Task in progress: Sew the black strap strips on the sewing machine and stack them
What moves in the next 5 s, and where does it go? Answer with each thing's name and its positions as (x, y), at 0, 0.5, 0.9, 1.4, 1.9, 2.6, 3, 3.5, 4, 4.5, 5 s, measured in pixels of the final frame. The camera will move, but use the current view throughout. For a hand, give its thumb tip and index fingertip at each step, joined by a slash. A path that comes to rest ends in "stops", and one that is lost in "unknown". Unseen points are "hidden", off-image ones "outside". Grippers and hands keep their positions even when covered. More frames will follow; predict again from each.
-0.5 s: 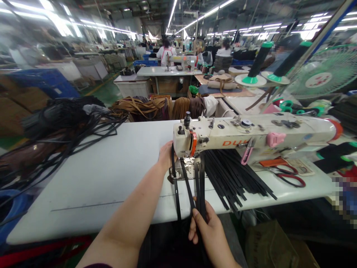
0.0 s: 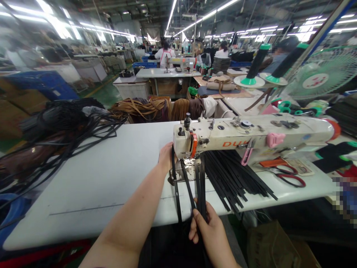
small bunch of black strap strips: (200, 195) (202, 197) (204, 201) (207, 204) (207, 205) (205, 207) (202, 206) (200, 199) (200, 197) stops
right hand: (192, 204)/(194, 201) (194, 205)/(195, 201) (201, 208)/(196, 211) (205, 213)/(200, 211) (206, 212)/(204, 220) (202, 216)/(201, 222) (196, 215)/(196, 214) (193, 208)/(194, 207) (193, 206)/(194, 204) (193, 204)/(193, 202) (197, 206)/(193, 205)

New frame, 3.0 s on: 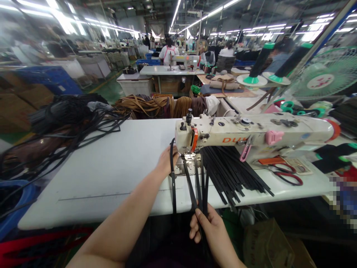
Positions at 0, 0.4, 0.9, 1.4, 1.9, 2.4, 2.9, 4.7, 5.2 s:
small bunch of black strap strips: (200, 198) (199, 192) (199, 190) (200, 190) (201, 190) (203, 194) (205, 201) (200, 192) (199, 191)
left hand: (178, 153)/(182, 150) (183, 147)/(181, 142) (180, 147)/(180, 144) (178, 147)/(180, 147) (183, 170)/(186, 164) stops
right hand: (195, 206)/(194, 206) (192, 199)/(193, 199) (192, 197)/(193, 197) (192, 195)/(192, 195) (196, 198)/(192, 198) (204, 201)/(197, 202) (201, 205)/(200, 211) (192, 198)/(193, 192) (191, 195)/(193, 190)

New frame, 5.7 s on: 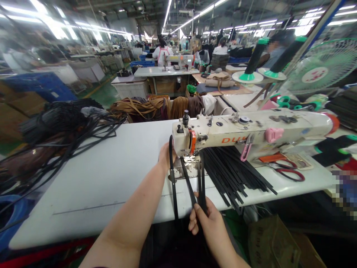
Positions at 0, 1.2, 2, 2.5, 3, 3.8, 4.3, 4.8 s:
small bunch of black strap strips: (201, 195) (205, 201) (205, 206) (202, 209) (198, 208) (197, 202) stops
right hand: (192, 199)/(195, 193) (200, 207)/(202, 213) (202, 208)/(198, 207) (201, 219)/(196, 217) (196, 216)/(192, 217) (194, 206)/(189, 210) stops

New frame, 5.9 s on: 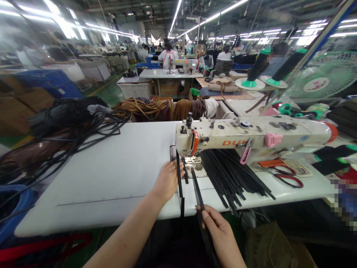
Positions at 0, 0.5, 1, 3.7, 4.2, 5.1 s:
small bunch of black strap strips: (200, 204) (198, 205) (196, 204) hidden (189, 182) (189, 186)
chain of sewn black strap strips: (180, 183) (179, 183) (180, 182) (175, 172) (177, 176) (182, 187)

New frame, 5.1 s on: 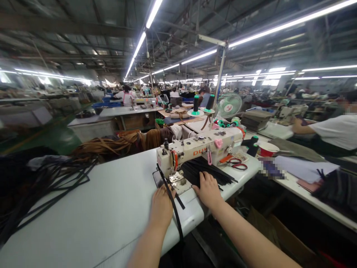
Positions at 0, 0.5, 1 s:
right hand: (195, 185)/(200, 173) (194, 183)/(196, 177) (203, 172)/(207, 171)

